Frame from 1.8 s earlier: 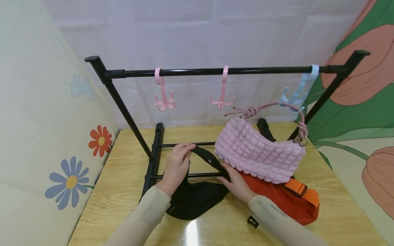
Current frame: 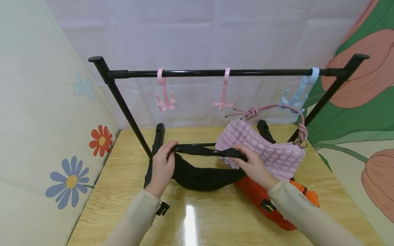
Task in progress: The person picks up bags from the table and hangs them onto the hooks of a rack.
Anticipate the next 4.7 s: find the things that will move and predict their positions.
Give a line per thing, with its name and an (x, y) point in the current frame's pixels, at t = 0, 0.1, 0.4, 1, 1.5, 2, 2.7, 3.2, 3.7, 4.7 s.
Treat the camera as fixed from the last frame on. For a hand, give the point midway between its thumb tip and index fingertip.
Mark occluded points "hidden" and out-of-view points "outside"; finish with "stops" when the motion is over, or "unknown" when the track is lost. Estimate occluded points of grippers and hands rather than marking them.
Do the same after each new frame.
black shoulder bag: (204, 178) (205, 178) (205, 180) (204, 181) (202, 182) (196, 182) (191, 178) (187, 174) (183, 172) (179, 164)
left hand: (176, 146) (177, 146) (179, 150) (190, 151) (184, 150) (175, 148) (167, 147) (163, 143) (159, 136) (151, 124)
right hand: (233, 155) (233, 153) (232, 149) (231, 144) (227, 145) (221, 141) (213, 134) (211, 129) (208, 122) (203, 109)

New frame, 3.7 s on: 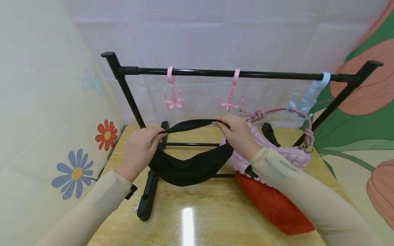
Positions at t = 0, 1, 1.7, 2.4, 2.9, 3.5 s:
black shoulder bag: (187, 170) (184, 162) (180, 158) (180, 153) stops
left hand: (165, 133) (158, 121) (155, 113) (153, 105) stops
right hand: (214, 122) (210, 109) (206, 101) (203, 93) (202, 91) (200, 92)

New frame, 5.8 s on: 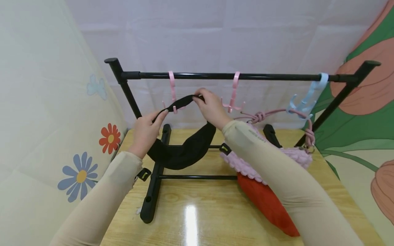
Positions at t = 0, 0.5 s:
right hand: (194, 96) (188, 89)

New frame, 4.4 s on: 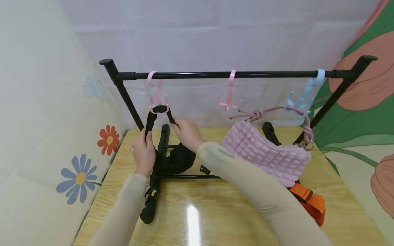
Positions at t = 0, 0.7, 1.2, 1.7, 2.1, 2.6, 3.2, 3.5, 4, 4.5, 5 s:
black shoulder bag: (173, 159) (174, 159) (176, 149) (173, 152) (177, 149) (173, 148) stops
left hand: (151, 130) (148, 136) (154, 141) (157, 146) (159, 149) (166, 153) (179, 157) (181, 157) (185, 158) stops
right hand: (172, 127) (187, 128) (199, 134) (207, 138) (214, 141) (220, 144) (229, 150) (233, 154) (242, 156) (251, 158) (256, 160)

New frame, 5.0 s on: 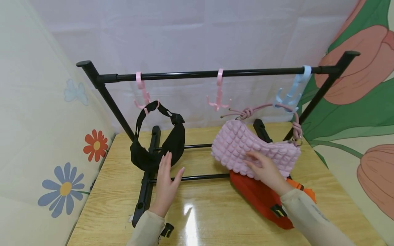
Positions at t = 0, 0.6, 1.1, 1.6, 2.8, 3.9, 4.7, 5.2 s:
red bag with orange strap: (269, 199) (269, 199) (269, 199) (269, 199) (269, 199) (257, 202) (249, 203) (243, 202)
right hand: (248, 159) (261, 163) (270, 171) (277, 176) (282, 193) (261, 196) (250, 196) (246, 188)

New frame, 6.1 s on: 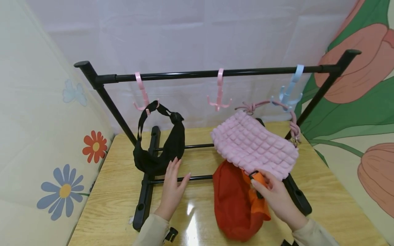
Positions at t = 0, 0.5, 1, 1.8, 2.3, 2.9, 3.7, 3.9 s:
red bag with orange strap: (238, 204) (241, 204) (237, 192) (239, 189) (233, 186) (228, 180) (225, 178) (225, 176)
left hand: (187, 167) (194, 168) (206, 169) (219, 165) (211, 160) (205, 154) (204, 145) (204, 143)
right hand: (256, 176) (255, 166) (248, 158) (239, 157) (244, 153) (245, 140) (245, 131) (246, 129)

